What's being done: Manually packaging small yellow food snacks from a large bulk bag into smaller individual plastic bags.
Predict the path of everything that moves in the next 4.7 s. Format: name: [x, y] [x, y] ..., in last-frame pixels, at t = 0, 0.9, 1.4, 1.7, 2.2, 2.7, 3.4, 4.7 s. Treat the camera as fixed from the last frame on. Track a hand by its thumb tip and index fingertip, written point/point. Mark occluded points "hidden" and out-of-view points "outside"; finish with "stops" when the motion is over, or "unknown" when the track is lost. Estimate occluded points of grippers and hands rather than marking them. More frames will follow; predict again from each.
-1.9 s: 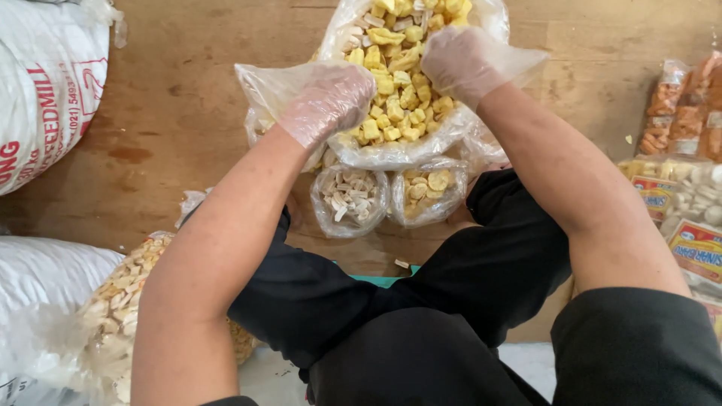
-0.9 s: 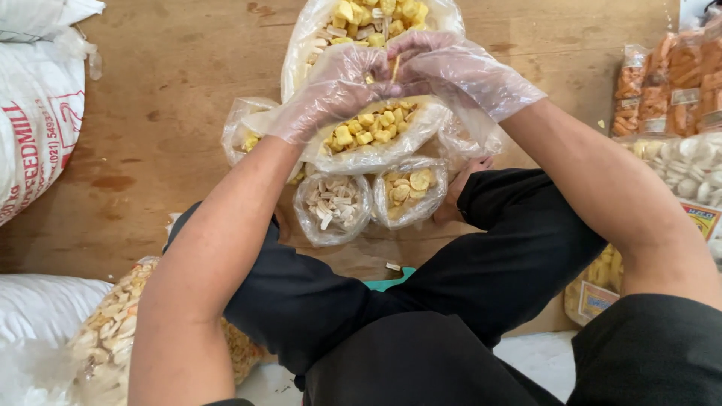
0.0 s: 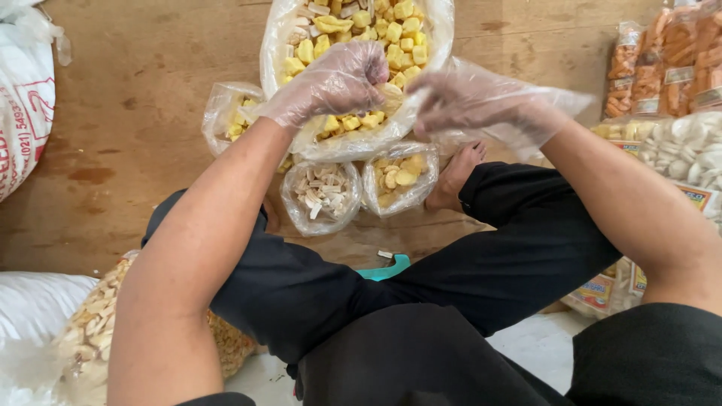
left hand: [370, 102]/[376, 85] [285, 89]/[284, 71] [295, 114]/[288, 112] [281, 103]/[284, 104] [282, 103]/[273, 100] [279, 107]/[275, 104] [291, 105]/[282, 105] [330, 87]/[334, 83]
right hand: [417, 135]/[406, 95] [415, 67]/[409, 65] [399, 51]/[414, 66] [392, 49]/[411, 53] [401, 60]/[389, 55] [404, 51]/[419, 66] [388, 84]/[393, 87] [386, 21]/outside

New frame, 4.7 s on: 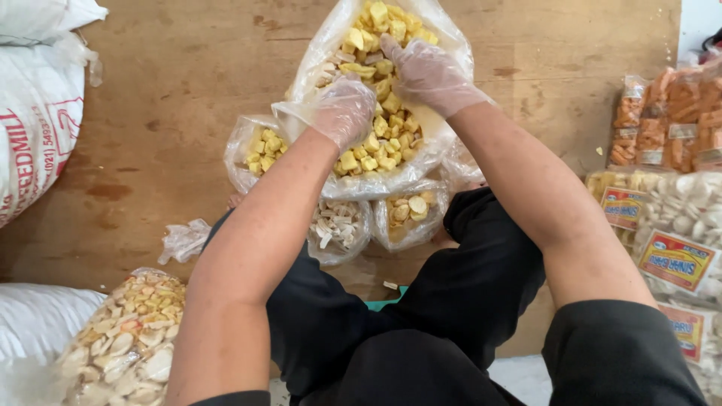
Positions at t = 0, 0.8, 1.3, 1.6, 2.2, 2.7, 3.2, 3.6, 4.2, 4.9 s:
left hand: [348, 125]/[352, 121] [350, 94]/[349, 100] [350, 87]/[362, 88] [381, 69]/[380, 80] [338, 74]/[343, 72] [336, 120]/[311, 131] [338, 225]/[313, 216] [373, 181]/[346, 180] [379, 167]/[349, 196] [366, 252]/[334, 243]
right hand: [407, 72]/[380, 34] [405, 74]/[406, 85] [421, 99]/[408, 104] [382, 70]/[387, 70] [378, 97]/[386, 52] [409, 78]/[408, 90] [397, 129]/[399, 123] [377, 134]/[394, 143] [376, 99]/[398, 118] [390, 126]/[403, 139]

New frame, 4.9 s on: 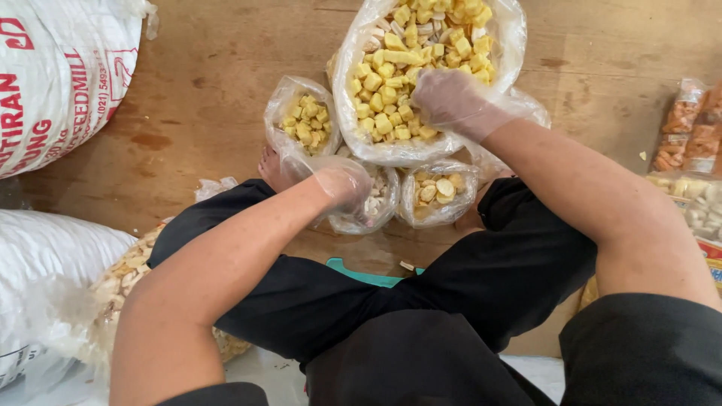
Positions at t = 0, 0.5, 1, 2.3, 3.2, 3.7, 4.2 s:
small white snack stick: hidden [410, 102] [392, 163] hidden hidden hidden hidden
left hand: [388, 212]/[357, 201] [382, 98]/[390, 105] [393, 173]/[374, 169] [389, 220]/[371, 201] [391, 51]/[399, 60] [413, 52]/[395, 81] [442, 70]/[413, 93]
right hand: [426, 94]/[437, 108] [417, 106]/[431, 108] [431, 96]/[432, 98] [419, 70]/[434, 80] [394, 67]/[406, 65] [442, 50]/[418, 51] [420, 80]/[425, 89]

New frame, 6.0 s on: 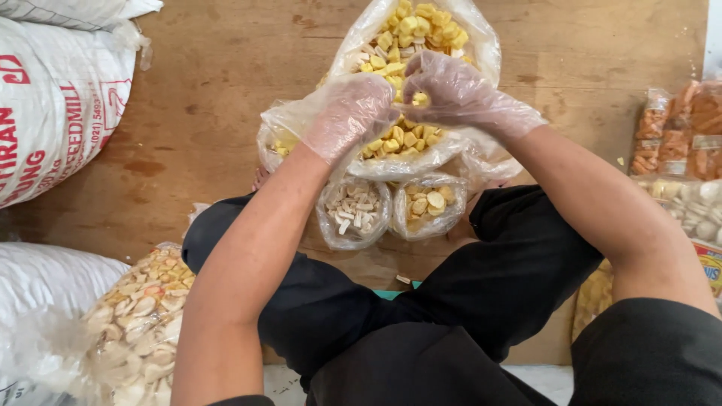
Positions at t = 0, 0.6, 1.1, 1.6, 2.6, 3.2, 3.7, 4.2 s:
yellow snack cube: [420, 99] hidden hidden [380, 144] hidden hidden hidden hidden
left hand: [388, 93]/[390, 103] [401, 103]/[403, 118] [391, 131]/[379, 140] [345, 194]/[336, 171] [369, 135]/[362, 139] [356, 140]/[351, 141] [359, 139]/[353, 137] [394, 76]/[391, 90]
right hand: [400, 114]/[415, 110] [403, 126]/[417, 126] [387, 142]/[395, 143] [368, 174]/[372, 151] [413, 103]/[405, 103] [380, 123]/[395, 113] [373, 131]/[394, 105] [395, 65]/[397, 80]

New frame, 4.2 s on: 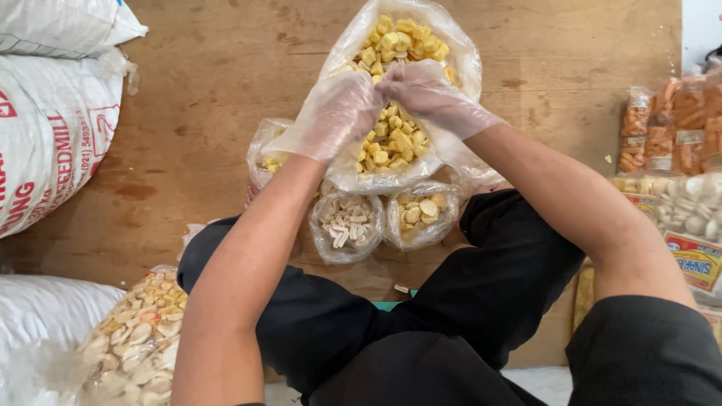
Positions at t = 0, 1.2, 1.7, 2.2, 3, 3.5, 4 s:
left hand: [378, 96]/[376, 110] [370, 180]/[363, 194] [365, 206]/[362, 218] [365, 187]/[363, 191] [365, 155]/[368, 162] [390, 84]/[381, 101] [353, 113]/[347, 131]
right hand: [378, 85]/[381, 99] [435, 100]/[440, 102] [429, 99]/[423, 101] [429, 73]/[422, 75] [429, 89]/[426, 95] [390, 97]/[398, 104] [406, 94]/[393, 88]

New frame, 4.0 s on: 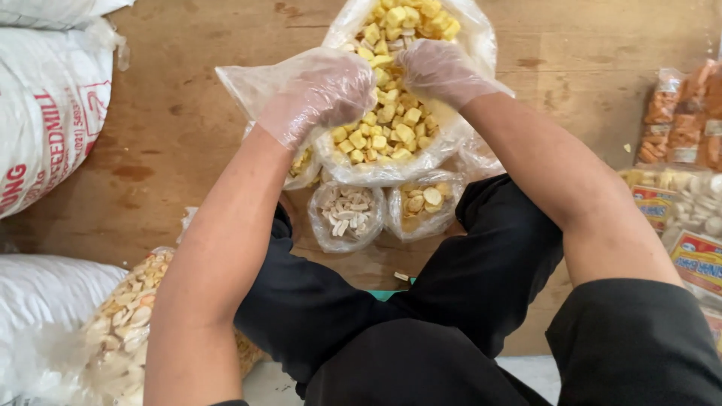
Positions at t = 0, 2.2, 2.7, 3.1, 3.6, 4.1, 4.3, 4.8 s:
left hand: [355, 93]/[348, 113] [373, 77]/[369, 97] [406, 99]/[391, 92] [399, 68]/[383, 28] [411, 42]/[388, 2] [408, 75]/[405, 28] [395, 96]/[401, 61] [400, 117]/[408, 50]
right hand: [414, 71]/[401, 64] [460, 75]/[437, 64] [418, 62]/[426, 54] [407, 66]/[429, 56] [396, 65]/[414, 55] [411, 75]/[421, 62] [419, 77]/[425, 62] [431, 83]/[432, 68]

